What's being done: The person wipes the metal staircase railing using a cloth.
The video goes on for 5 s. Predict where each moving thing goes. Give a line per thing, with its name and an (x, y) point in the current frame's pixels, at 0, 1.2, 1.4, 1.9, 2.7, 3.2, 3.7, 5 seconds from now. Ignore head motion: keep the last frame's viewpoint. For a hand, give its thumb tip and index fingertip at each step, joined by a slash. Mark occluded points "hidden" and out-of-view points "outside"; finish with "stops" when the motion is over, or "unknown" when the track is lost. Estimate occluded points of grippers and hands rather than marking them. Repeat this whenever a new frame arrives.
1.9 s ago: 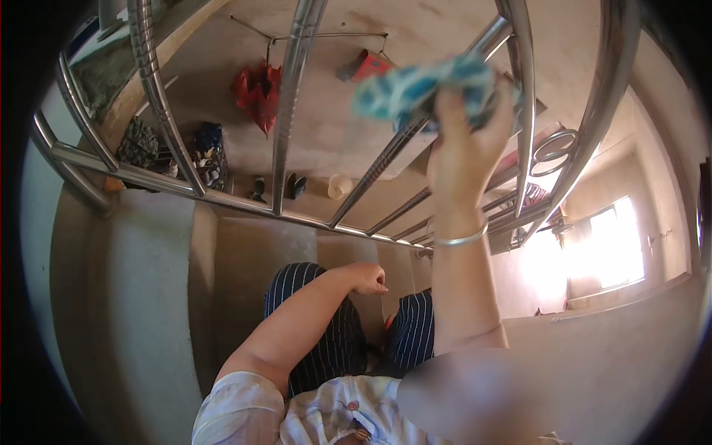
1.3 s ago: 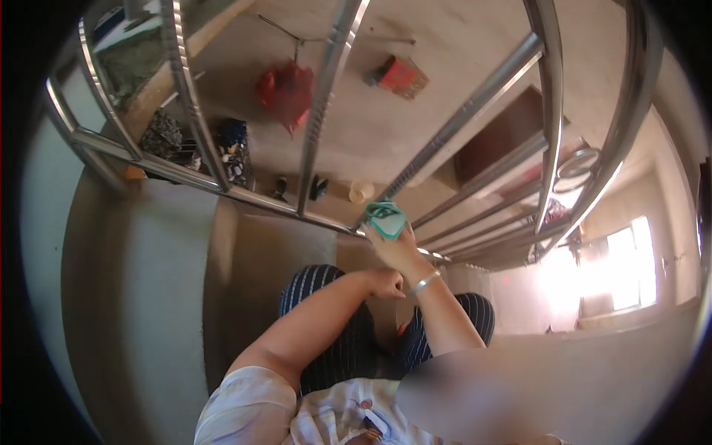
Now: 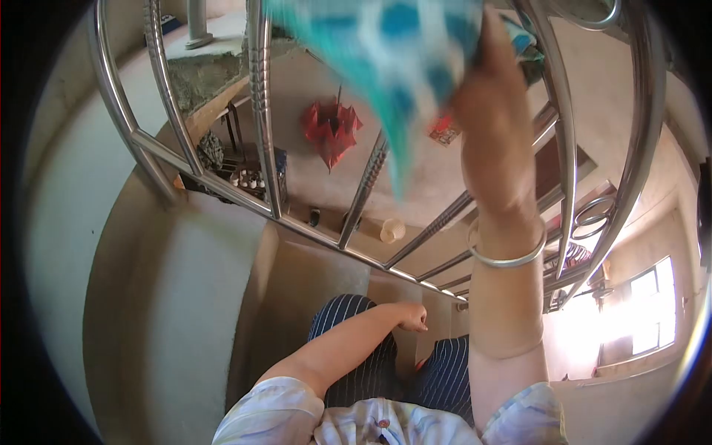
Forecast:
teal patterned cloth: (389, 56) (427, 54) (369, 192) (501, 108) (364, 232) (372, 193) (355, 262) (437, 275)
left hand: (425, 331)/(419, 328) (425, 332)/(419, 329) (424, 329)/(420, 325) (424, 329)/(417, 326) (433, 322)/(435, 313) (434, 321)/(430, 318) (425, 341)/(422, 336) (425, 300)/(416, 296)
right hand: (426, 67)/(458, 2) (388, 44)/(428, 10) (375, 156)/(358, 145) (397, 90)/(412, 70) (369, 217)/(352, 215) (366, 198)/(362, 178) (366, 262)/(365, 255) (434, 305)/(430, 289)

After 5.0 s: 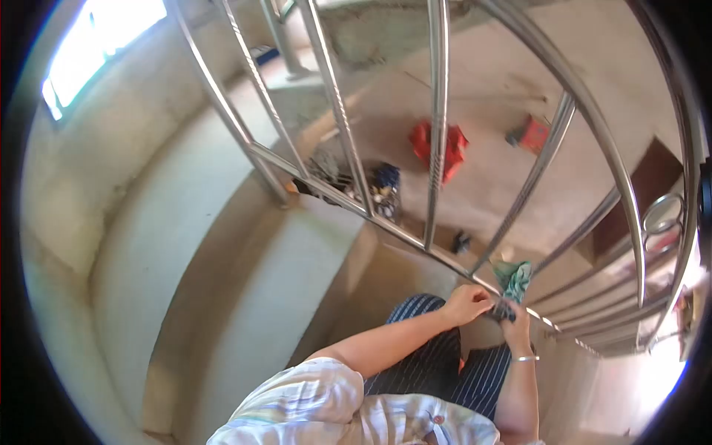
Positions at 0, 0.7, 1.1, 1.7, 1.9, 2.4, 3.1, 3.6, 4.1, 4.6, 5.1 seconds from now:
teal patterned cloth: (513, 286) (374, 199) outside (259, 53) outside (292, 96) (272, 192) (267, 144) (267, 204) (354, 242) (296, 199)
left hand: (493, 305)/(487, 302) (354, 182)/(344, 164) outside (241, 25)/(228, 30) outside (277, 90)/(253, 86) (264, 164)/(264, 139) (250, 164)/(252, 132) (258, 196)/(250, 185) (344, 225)/(343, 217) (284, 188)/(275, 175)
right hand: (505, 316)/(505, 299) (490, 312)/(482, 304) (477, 313)/(472, 308) (466, 329)/(463, 325) (465, 328)/(463, 321) (461, 330)/(462, 323) (464, 333)/(465, 325) (466, 334)/(468, 328) (467, 333)/(467, 326) (463, 334)/(464, 328) (467, 331)/(469, 323)

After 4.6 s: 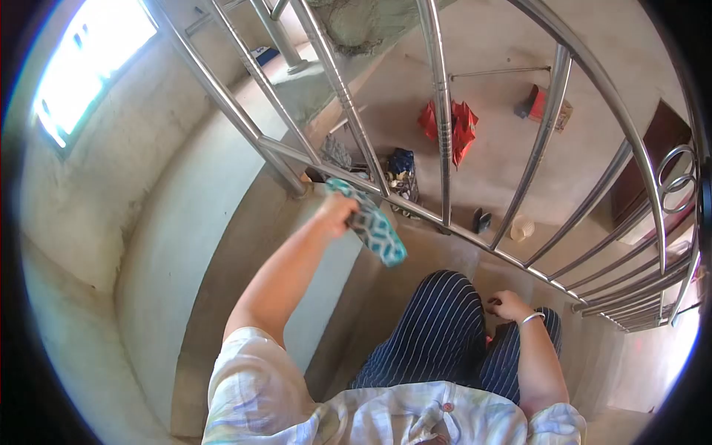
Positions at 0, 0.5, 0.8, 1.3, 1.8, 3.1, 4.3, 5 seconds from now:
teal patterned cloth: (370, 222) (309, 186) (380, 239) (349, 199) (351, 191) (372, 91) (331, 162) (412, 191)
left hand: (359, 206)/(357, 199) (296, 176)/(286, 165) (368, 211)/(370, 202) (359, 184)/(368, 166) (360, 187)/(363, 172) (358, 65)/(343, 61) (320, 175)/(318, 156) (407, 213)/(416, 180)

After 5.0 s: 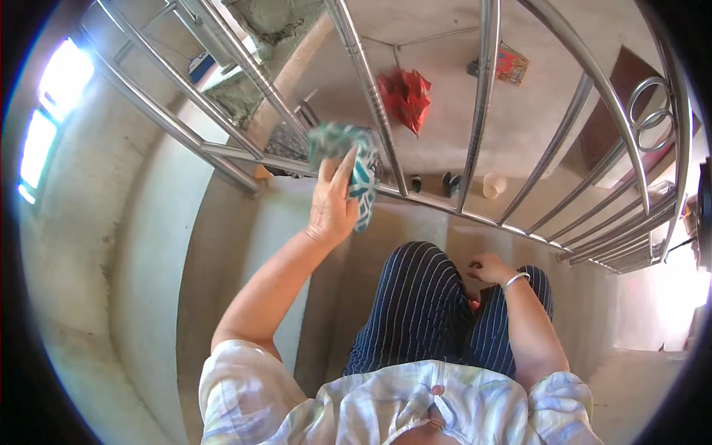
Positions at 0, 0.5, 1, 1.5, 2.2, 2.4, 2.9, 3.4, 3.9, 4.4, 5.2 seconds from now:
teal patterned cloth: (350, 165) (393, 192) (346, 200) (345, 196) (370, 170) (396, 191) (448, 211) (450, 197) (416, 223) (342, 14) (416, 160)
left hand: (351, 189)/(352, 152) (388, 210)/(384, 181) (331, 227)/(337, 206) (335, 189)/(338, 186) (357, 176)/(359, 161) (385, 199)/(385, 174) (424, 220)/(435, 194) (444, 204)/(440, 190) (399, 230)/(399, 222) outside (410, 153)/(404, 140)

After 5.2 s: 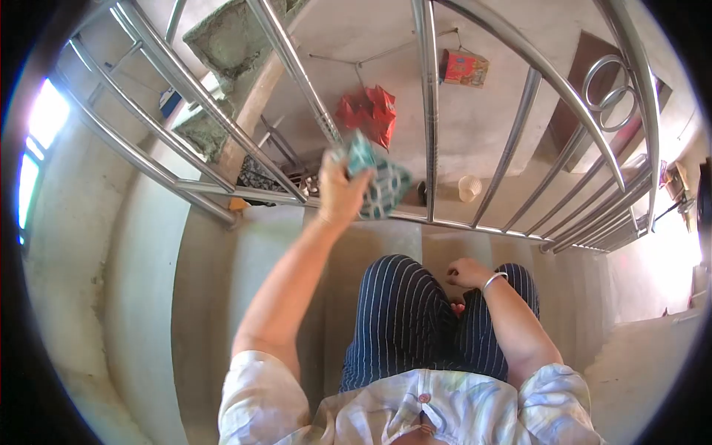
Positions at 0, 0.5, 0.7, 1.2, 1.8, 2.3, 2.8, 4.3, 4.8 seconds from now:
teal patterned cloth: (376, 178) (354, 110) (359, 119) (380, 187) (339, 90) (372, 208) (153, 80) (280, 162) (100, 116)
left hand: (369, 172)/(363, 160) (334, 68)/(325, 61) (341, 90)/(333, 81) (374, 182)/(368, 169) (335, 71)/(318, 60) (362, 196)/(343, 184) (123, 79)/(113, 81) (278, 156)/(253, 148) (96, 114)/(88, 116)
right hand: (446, 280)/(448, 274) outside/(451, 440) (560, 441)/(470, 433) (411, 339)/(408, 338) (439, 285)/(437, 282) stops

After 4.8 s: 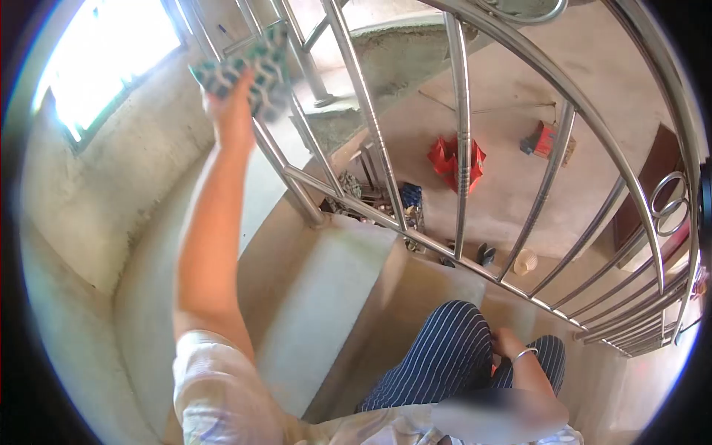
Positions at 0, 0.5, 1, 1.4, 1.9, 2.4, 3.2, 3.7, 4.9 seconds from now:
teal patterned cloth: (254, 76) (266, 30) (316, 122) (279, 21) (351, 200) (289, 185) (346, 236) (341, 192) (381, 117)
left hand: (253, 72)/(235, 69) (280, 31)/(264, 37) (320, 123)/(304, 118) (271, 10)/(253, 14) (335, 197)/(322, 186) (309, 182)/(316, 171) (341, 220)/(347, 207) (370, 201)/(366, 198) (375, 95)/(366, 87)

